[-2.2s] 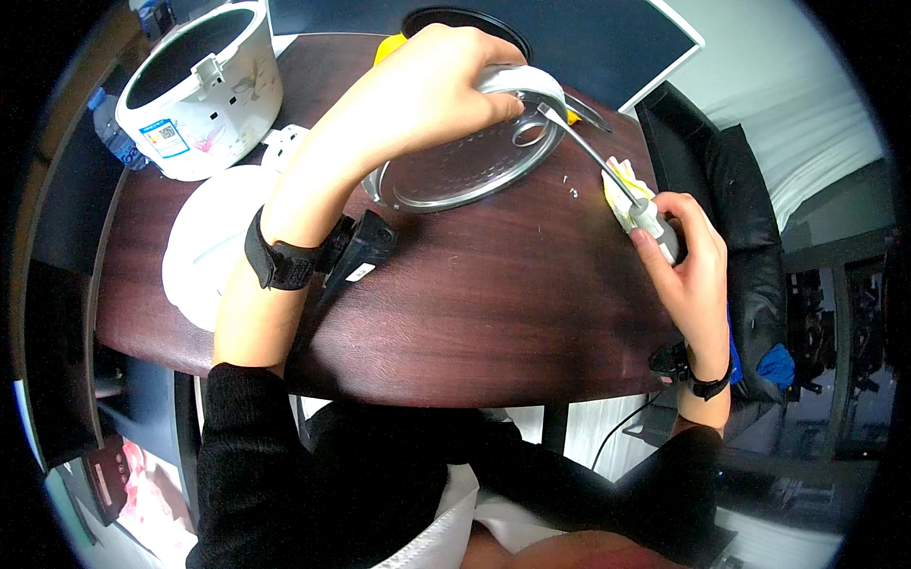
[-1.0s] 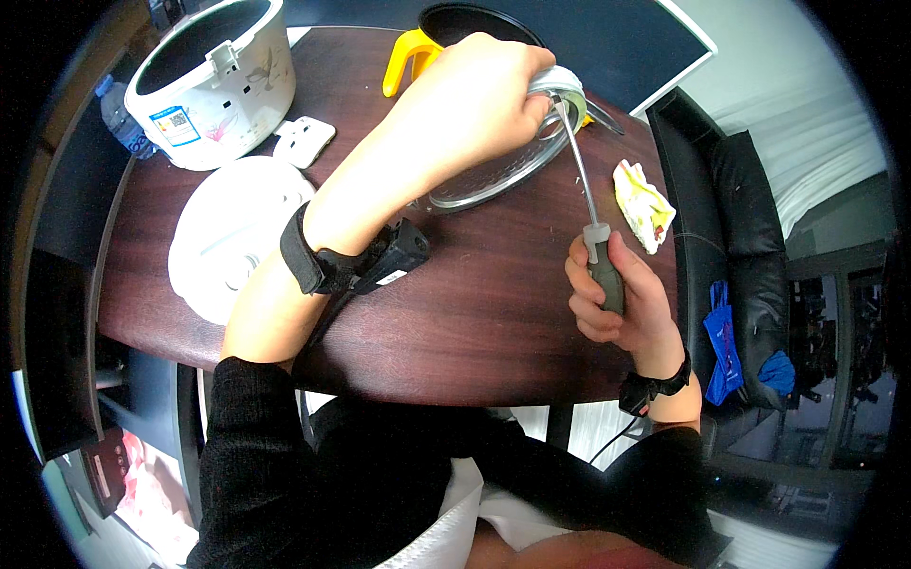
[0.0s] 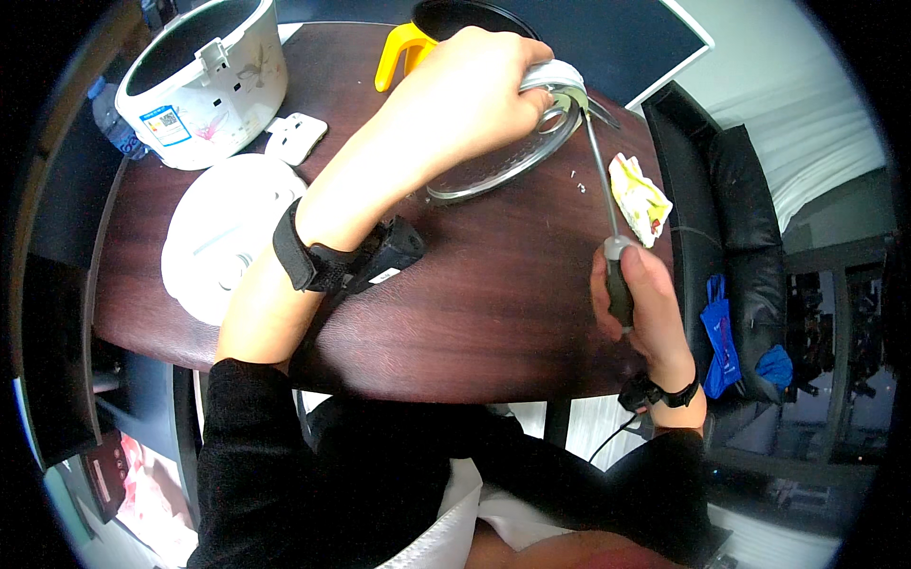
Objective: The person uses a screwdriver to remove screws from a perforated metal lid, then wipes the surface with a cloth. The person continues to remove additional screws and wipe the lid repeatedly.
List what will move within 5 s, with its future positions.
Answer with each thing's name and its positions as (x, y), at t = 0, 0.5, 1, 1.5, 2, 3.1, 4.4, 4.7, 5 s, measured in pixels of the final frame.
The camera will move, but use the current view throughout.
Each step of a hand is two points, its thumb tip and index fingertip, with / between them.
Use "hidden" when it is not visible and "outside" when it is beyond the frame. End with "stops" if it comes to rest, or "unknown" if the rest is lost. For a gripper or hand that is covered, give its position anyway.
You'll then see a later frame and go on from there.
round perforated metal lid with white rim: (494, 134) (499, 134) (499, 134) (505, 141) (511, 138) stops
gray-handled screwdriver: (613, 228) (619, 200) (617, 200) (596, 217) (625, 212) (606, 211) (614, 209) (618, 207) (594, 220)
left hand: (547, 94)/(538, 57) (549, 100)/(545, 61) (548, 99)/(544, 60) (553, 103)/(553, 68) stops
right hand: (630, 241)/(595, 272) (615, 218)/(619, 233) (613, 219)/(619, 235) (621, 216)/(593, 269) (620, 234)/(619, 254) (613, 226)/(597, 254) (608, 228)/(611, 242) (612, 226)/(618, 239) (619, 219)/(589, 271)

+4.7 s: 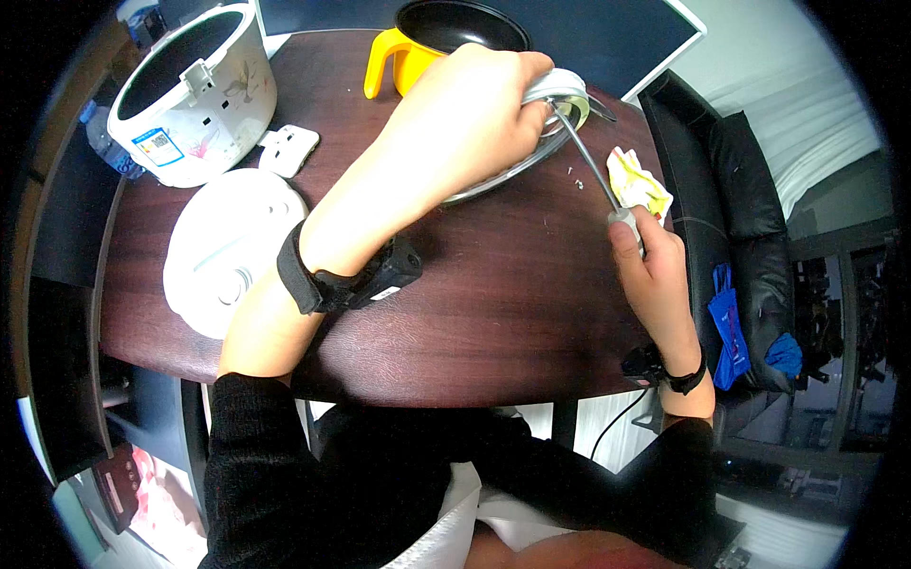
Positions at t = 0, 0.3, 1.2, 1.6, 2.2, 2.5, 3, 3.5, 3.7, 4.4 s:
gray-handled screwdriver: (615, 203) (590, 219) (608, 207) (608, 207) (591, 222) (615, 222) (607, 205) (583, 215) (590, 219) (606, 204)
right hand: (609, 223)/(616, 236) (616, 216)/(586, 271) (610, 223)/(607, 247) (609, 224)/(610, 248) (613, 219)/(597, 277) (629, 232)/(602, 268) (613, 218)/(603, 242) (611, 215)/(583, 270) (610, 214)/(598, 272) (605, 221)/(609, 243)

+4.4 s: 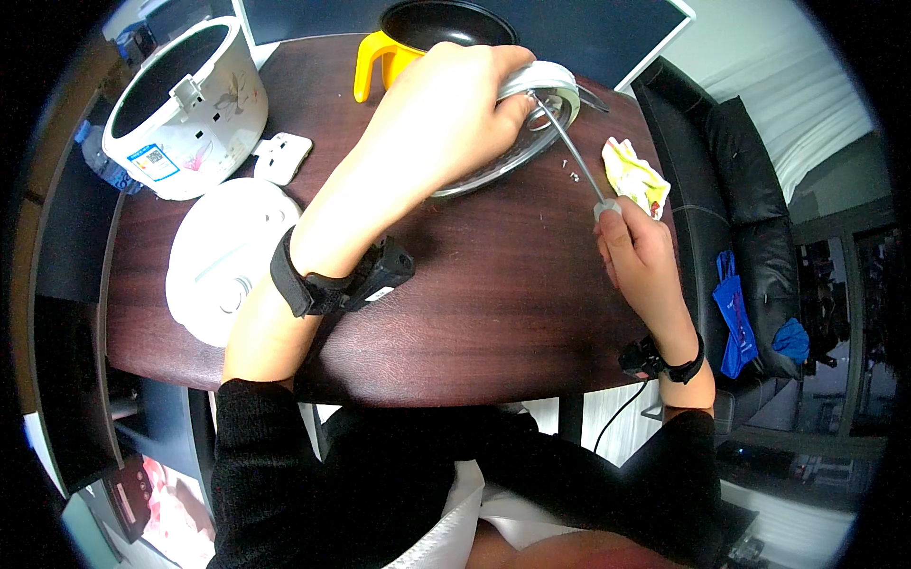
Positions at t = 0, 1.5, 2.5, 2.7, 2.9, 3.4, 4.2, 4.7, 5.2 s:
gray-handled screwdriver: (599, 195) (592, 218) (607, 202) (621, 195) (607, 200) (579, 211) (575, 211) (578, 208) (583, 204)
right hand: (598, 212)/(605, 235) (621, 211)/(601, 274) (603, 218)/(613, 240) (615, 212)/(634, 225) (608, 210)/(605, 241) (604, 209)/(574, 263) (604, 208)/(571, 263) (604, 203)/(576, 262) (598, 208)/(573, 247)

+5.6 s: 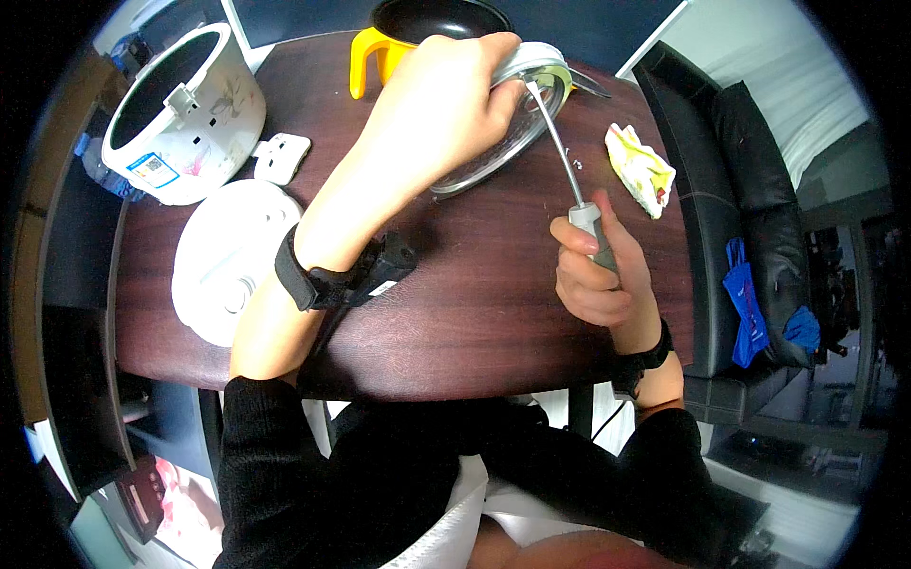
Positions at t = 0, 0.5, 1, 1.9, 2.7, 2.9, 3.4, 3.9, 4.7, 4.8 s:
round perforated metal lid with white rim: (481, 122) (477, 134) (477, 131) (488, 132) (520, 135) (518, 134) (475, 131) (465, 128) (494, 114) (492, 112)
gray-handled screwdriver: (578, 195) (626, 181) (611, 173) (622, 170) (666, 178) (663, 175) (644, 176) (615, 160) (610, 166) (604, 164)
left hand: (519, 85)/(512, 43) (512, 89)/(507, 47) (506, 90)/(503, 51) (515, 92)/(509, 45) (529, 132)/(539, 63) (523, 120)/(536, 59) (466, 117)/(511, 62) (468, 100)/(496, 48) (503, 80)/(500, 34) (510, 80)/(498, 41)
right hand: (600, 187)/(596, 249) (619, 202)/(627, 227) (608, 196)/(622, 213) (616, 200)/(640, 188) (662, 203)/(686, 190) (657, 203)/(682, 187) (642, 208)/(666, 181) (623, 173)/(623, 200) (622, 164)/(604, 216) (615, 163)/(601, 211)

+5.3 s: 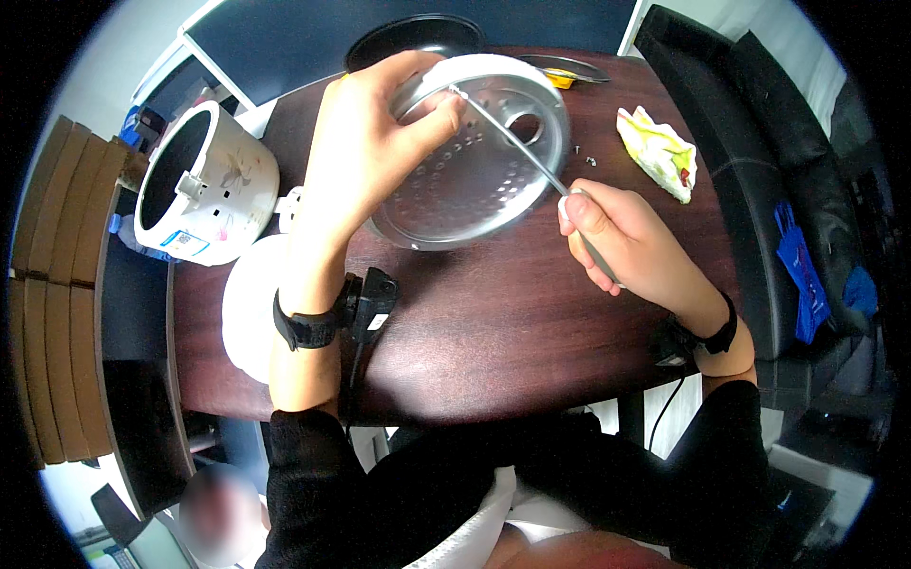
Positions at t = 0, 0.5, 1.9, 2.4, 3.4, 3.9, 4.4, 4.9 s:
round perforated metal lid with white rim: (467, 154) (472, 142) (430, 156) (430, 142) (472, 149) (484, 150) (521, 137) (530, 149)
gray-handled screwdriver: (557, 185) (440, 237) (536, 215) (425, 252) (635, 136) (701, 114) (712, 99) (736, 122)
left hand: (456, 103)/(440, 68) (466, 94)/(445, 55) (457, 136)/(458, 91) (435, 104)/(426, 58) (483, 108)/(451, 75) (485, 96)/(456, 71) (457, 59)/(444, 54) (503, 105)/(466, 91)
right hand: (564, 193)/(568, 236) (568, 202)/(551, 264) (600, 222)/(629, 204) (589, 192)/(588, 236) (682, 126)/(628, 189) (676, 114)/(644, 152) (634, 113)/(630, 113) (617, 136)/(630, 142)

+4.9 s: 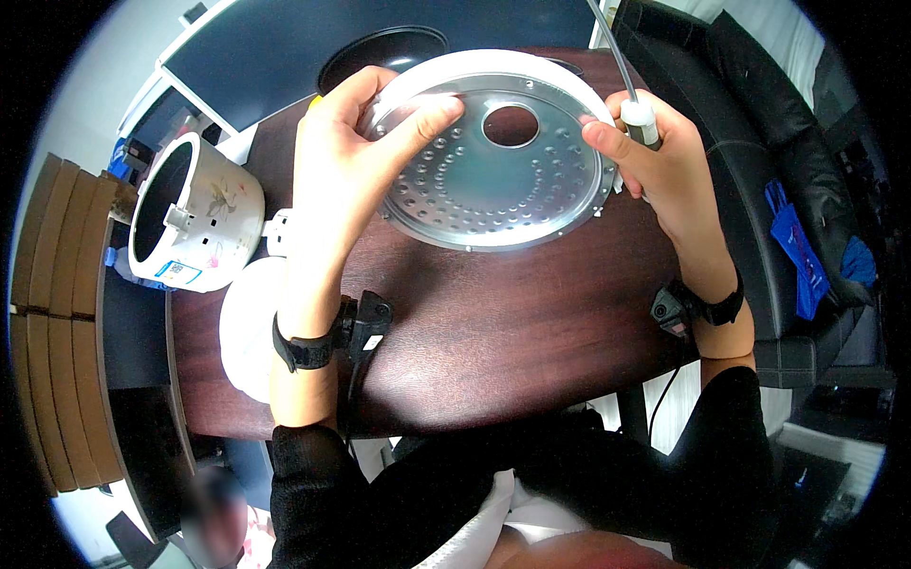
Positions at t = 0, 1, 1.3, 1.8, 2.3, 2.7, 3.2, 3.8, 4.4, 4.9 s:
round perforated metal lid with white rim: (492, 154) (484, 175) (428, 161) (403, 163) (412, 168) (415, 170) (414, 168) (424, 166) (443, 174) (437, 177)
gray-handled screwdriver: (631, 91) (576, 102) (588, 108) (533, 199) (513, 236) stops
small silver screw: (564, 159) (564, 159) (564, 159) (564, 159) (564, 159) (561, 158) (569, 158) (549, 124) (476, 176) (357, 156)
left hand: (458, 114)/(425, 104) (471, 144)/(449, 124) (421, 122)/(401, 108) (399, 113)/(373, 102) (420, 118)/(396, 106) (417, 119)/(391, 109) (414, 117)/(390, 110) (425, 112)/(399, 100) (449, 119)/(426, 104) (452, 117)/(432, 102)
right hand: (579, 130)/(597, 134) (566, 130)/(582, 121) (583, 130)/(596, 133) (542, 216)/(556, 201) (574, 156)/(583, 153) (566, 158)/(582, 156) (573, 158)/(583, 159) (564, 124)/(560, 119) (550, 159)/(537, 148) (485, 122)/(474, 103)

